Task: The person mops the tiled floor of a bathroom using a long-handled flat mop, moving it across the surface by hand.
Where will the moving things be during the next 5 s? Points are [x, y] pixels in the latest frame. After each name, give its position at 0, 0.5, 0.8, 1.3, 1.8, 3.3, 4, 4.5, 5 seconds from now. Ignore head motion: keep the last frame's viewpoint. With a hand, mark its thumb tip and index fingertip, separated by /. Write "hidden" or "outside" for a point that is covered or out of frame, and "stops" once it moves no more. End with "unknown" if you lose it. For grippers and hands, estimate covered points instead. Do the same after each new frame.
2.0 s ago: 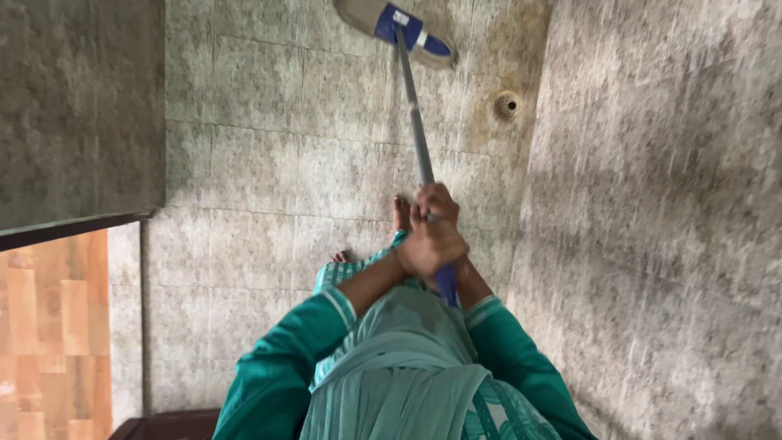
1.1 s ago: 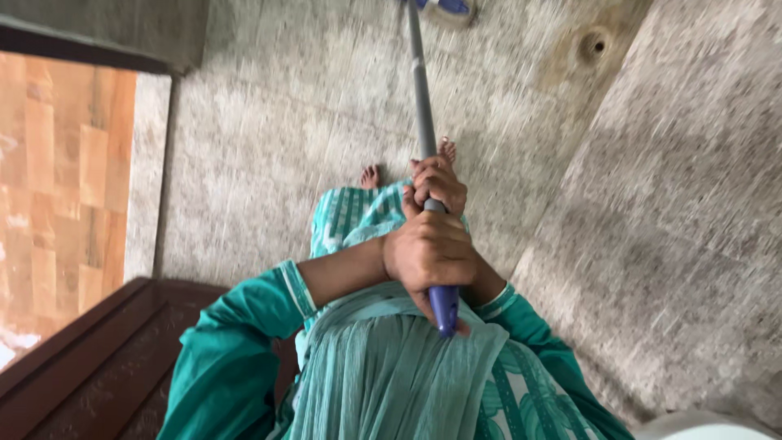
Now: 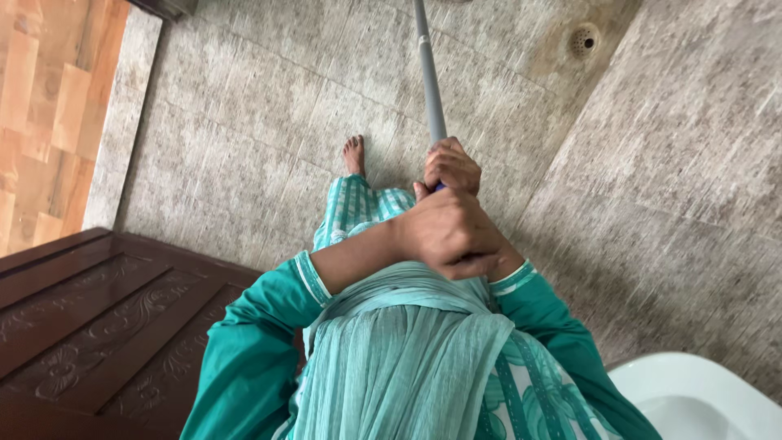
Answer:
long-handled flat mop with grey pole and blue head: [425, 46] outside [441, 9] [446, 21] [429, 6] [442, 16] [441, 9] outside outside
left hand: [493, 267]/[490, 252] [476, 142]/[469, 136] [506, 166]/[504, 128] [532, 181]/[558, 130] [463, 169]/[453, 151] [501, 189]/[524, 135] [475, 189]/[478, 145] [475, 177]/[481, 155] outside
right hand: [411, 178]/[433, 183] [417, 98]/[430, 98] [412, 121]/[422, 114] [495, 125]/[458, 119] [422, 142]/[413, 137] [443, 140]/[426, 122] [436, 135]/[424, 121] [446, 131]/[430, 123] outside

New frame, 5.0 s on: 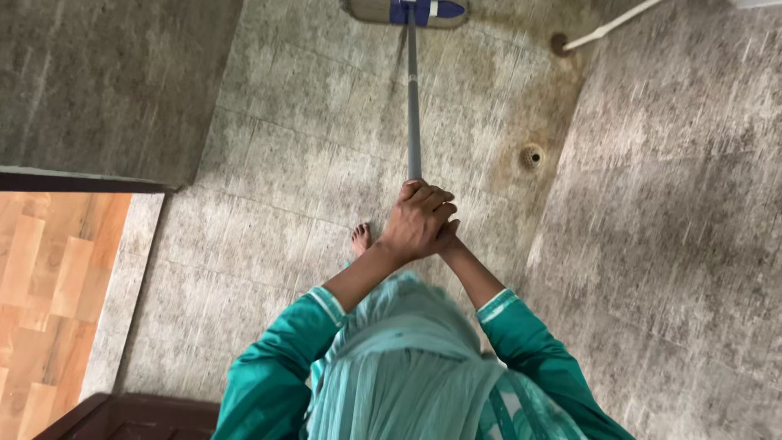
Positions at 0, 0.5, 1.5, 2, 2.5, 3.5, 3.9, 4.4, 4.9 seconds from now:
long-handled flat mop with grey pole and blue head: [413, 83] [423, 13] outside outside outside outside outside outside [390, 43]
left hand: [451, 225]/[450, 211] [487, 157]/[480, 144] outside outside outside outside outside [445, 99]/[441, 85] [435, 174]/[423, 161]
right hand: [429, 191]/[414, 188] [446, 149]/[429, 148] [501, 27]/[497, 11] outside outside [465, 31]/[454, 27] outside [405, 109]/[402, 101] [398, 164]/[397, 157]

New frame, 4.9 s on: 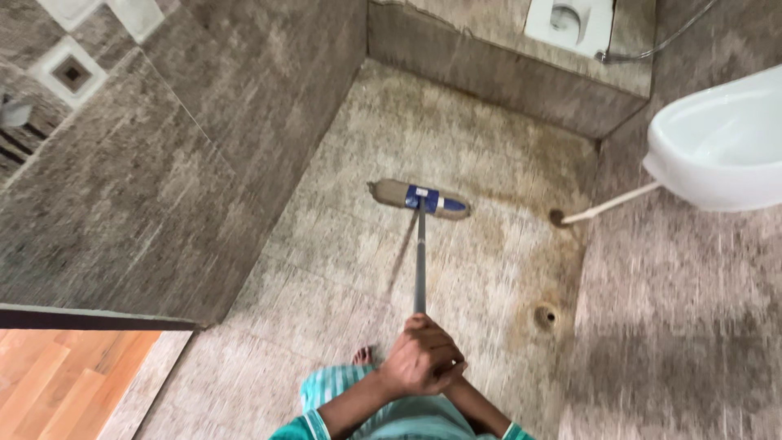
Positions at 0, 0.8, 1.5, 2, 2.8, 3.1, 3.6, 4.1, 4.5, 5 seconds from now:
long-handled flat mop with grey pole and blue head: [422, 244] [456, 349] [467, 336] [459, 384] [443, 352] [430, 389] [408, 344] outside outside [379, 376]
left hand: [461, 362]/[451, 352] outside [451, 390]/[445, 364] outside [507, 423]/[494, 410] outside [462, 434]/[452, 423] outside outside outside
right hand: [422, 336]/[421, 328] outside [478, 434]/[493, 433] outside outside outside outside outside outside outside

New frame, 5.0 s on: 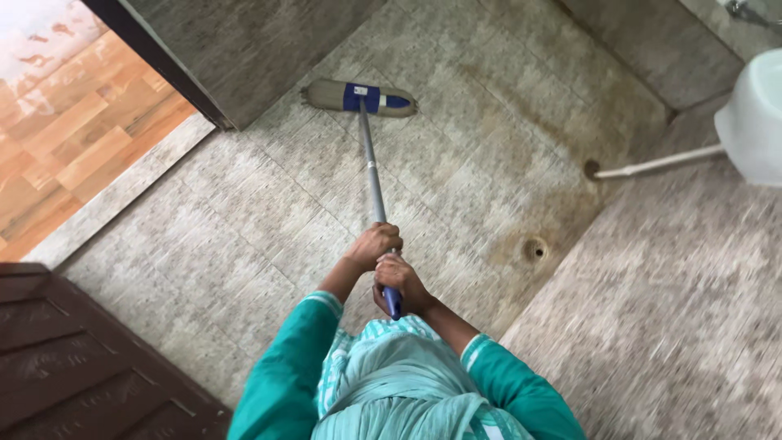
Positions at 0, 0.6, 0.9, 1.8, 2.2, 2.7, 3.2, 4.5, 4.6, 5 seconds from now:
long-handled flat mop with grey pole and blue head: [371, 167] [398, 170] [396, 140] [402, 133] [401, 168] [392, 153] [385, 211] [355, 235] [358, 227] [356, 190]
left hand: [397, 253]/[398, 250] [454, 259]/[444, 258] [441, 227]/[438, 223] [459, 213]/[453, 209] [469, 252]/[464, 250] [443, 215]/[438, 213] [452, 274]/[448, 268] [432, 304]/[424, 304] [429, 295]/[421, 295] [407, 243]/[409, 240]
right hand: [376, 286]/[381, 285] [431, 302]/[444, 303] [417, 251]/[428, 253] [444, 227]/[449, 226] [458, 284]/[461, 284] [427, 239]/[433, 239] [429, 313]/[436, 314] [394, 356]/[403, 360] [392, 344]/[401, 348] [380, 280]/[388, 283]

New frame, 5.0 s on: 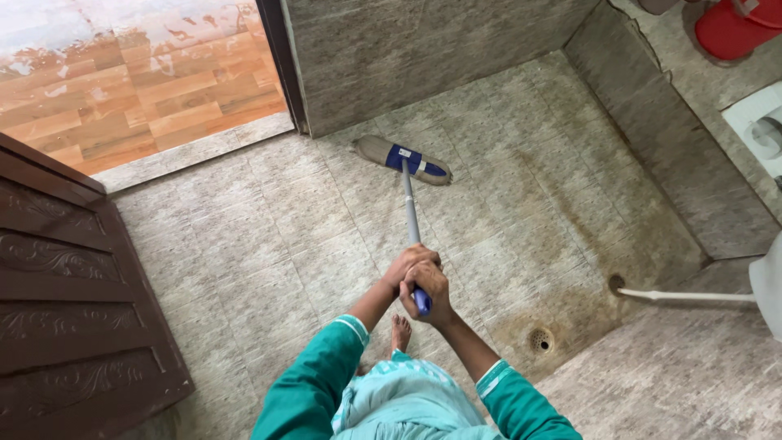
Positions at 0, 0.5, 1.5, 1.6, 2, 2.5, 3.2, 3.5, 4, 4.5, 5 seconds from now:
long-handled flat mop with grey pole and blue head: [408, 200] [392, 232] [419, 155] [414, 160] [370, 190] [319, 227] [322, 234] [321, 238] [335, 215] [329, 222] [360, 170]
left hand: [433, 267]/[435, 265] [429, 320]/[429, 316] [449, 227]/[449, 225] [438, 237]/[438, 237] [387, 258]/[390, 259] [347, 314]/[344, 312] [351, 325]/[354, 322] [348, 343]/[347, 337] [360, 291]/[363, 288] [349, 331]/[344, 325] [374, 238]/[375, 237]
right hand: [405, 281]/[412, 285] [392, 337]/[402, 346] [426, 228]/[434, 231] [410, 242]/[417, 244] [336, 266]/[346, 273] [267, 328]/[278, 340] [283, 333]/[289, 346] [278, 349]/[284, 363] [300, 295]/[305, 303] [283, 332]/[290, 342] [327, 234]/[333, 241]

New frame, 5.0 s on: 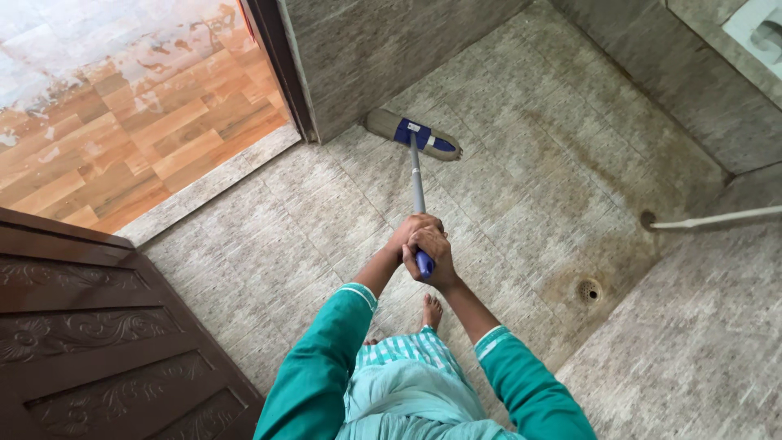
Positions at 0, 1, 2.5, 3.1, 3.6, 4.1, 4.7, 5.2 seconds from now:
long-handled flat mop with grey pole and blue head: [415, 174] [420, 167] [451, 88] [446, 94] [413, 146] [378, 215] [419, 210] [428, 225]
left hand: [437, 237]/[436, 236] [437, 241]/[438, 240] [467, 175]/[471, 172] [465, 186]/[463, 183] [451, 237]/[445, 231] [441, 333]/[439, 320] [499, 306]/[500, 296] [507, 324]/[500, 316]
right hand: [407, 246]/[415, 251] [411, 247]/[419, 253] [441, 167]/[451, 169] [435, 172]/[446, 173] [413, 233]/[426, 234] [404, 341]/[412, 346] [478, 321]/[488, 324] [475, 374]/[494, 370]

